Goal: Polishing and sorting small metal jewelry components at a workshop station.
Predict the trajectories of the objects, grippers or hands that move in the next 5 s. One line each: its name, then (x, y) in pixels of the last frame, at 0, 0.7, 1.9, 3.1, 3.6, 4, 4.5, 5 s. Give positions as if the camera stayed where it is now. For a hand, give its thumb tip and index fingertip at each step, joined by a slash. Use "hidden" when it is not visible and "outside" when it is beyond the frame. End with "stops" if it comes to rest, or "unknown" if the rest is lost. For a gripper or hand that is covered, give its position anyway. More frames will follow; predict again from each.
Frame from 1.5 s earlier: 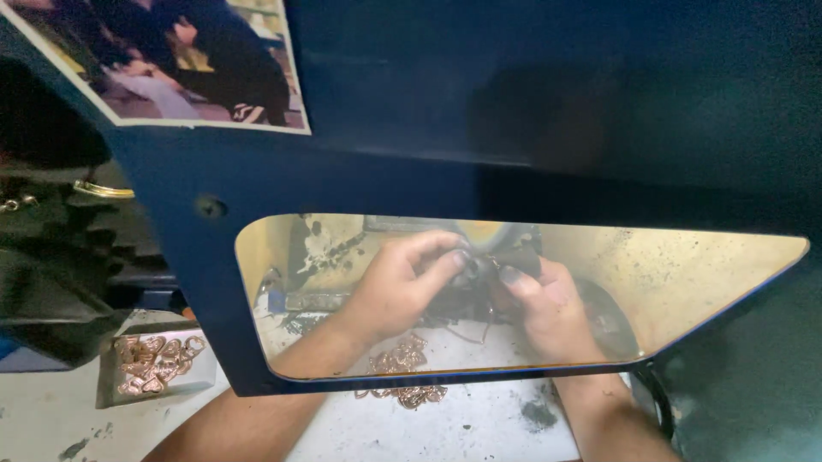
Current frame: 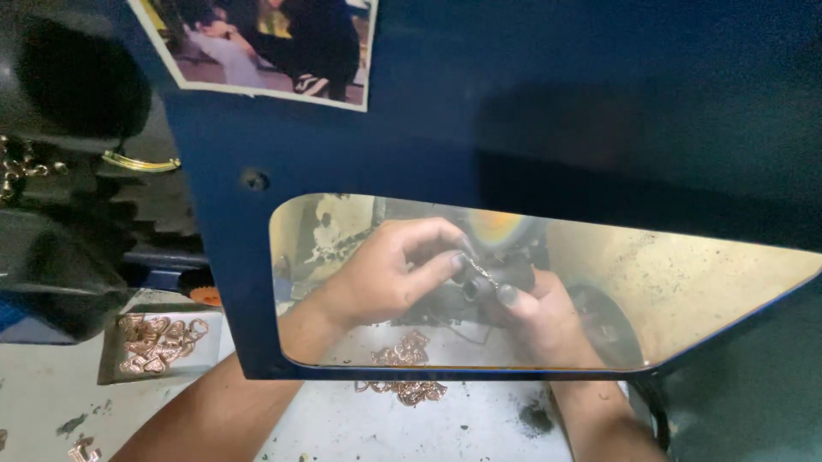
small metal jewelry chain: (479, 269) (481, 276) (476, 251) (485, 280) (488, 268) (475, 249) (466, 237) (475, 270)
dark cylindrical support tool: (501, 277) (499, 286) (507, 260) (501, 288) (502, 273) (506, 257) (504, 249) (505, 282)
left hand: (462, 253)/(482, 248) (468, 261)/(481, 254) (458, 243)/(466, 232) (461, 254)/(476, 253) (457, 265)/(477, 265) (460, 243)/(472, 248) (457, 239)/(465, 248) (461, 260)/(460, 255)
right hand: (485, 282)/(494, 300) (484, 293)/(471, 294) (475, 243)/(485, 276) (476, 309)/(475, 297) (480, 281)/(478, 279) (479, 250)/(474, 257) (481, 255)/(476, 266) (478, 294)/(479, 287)

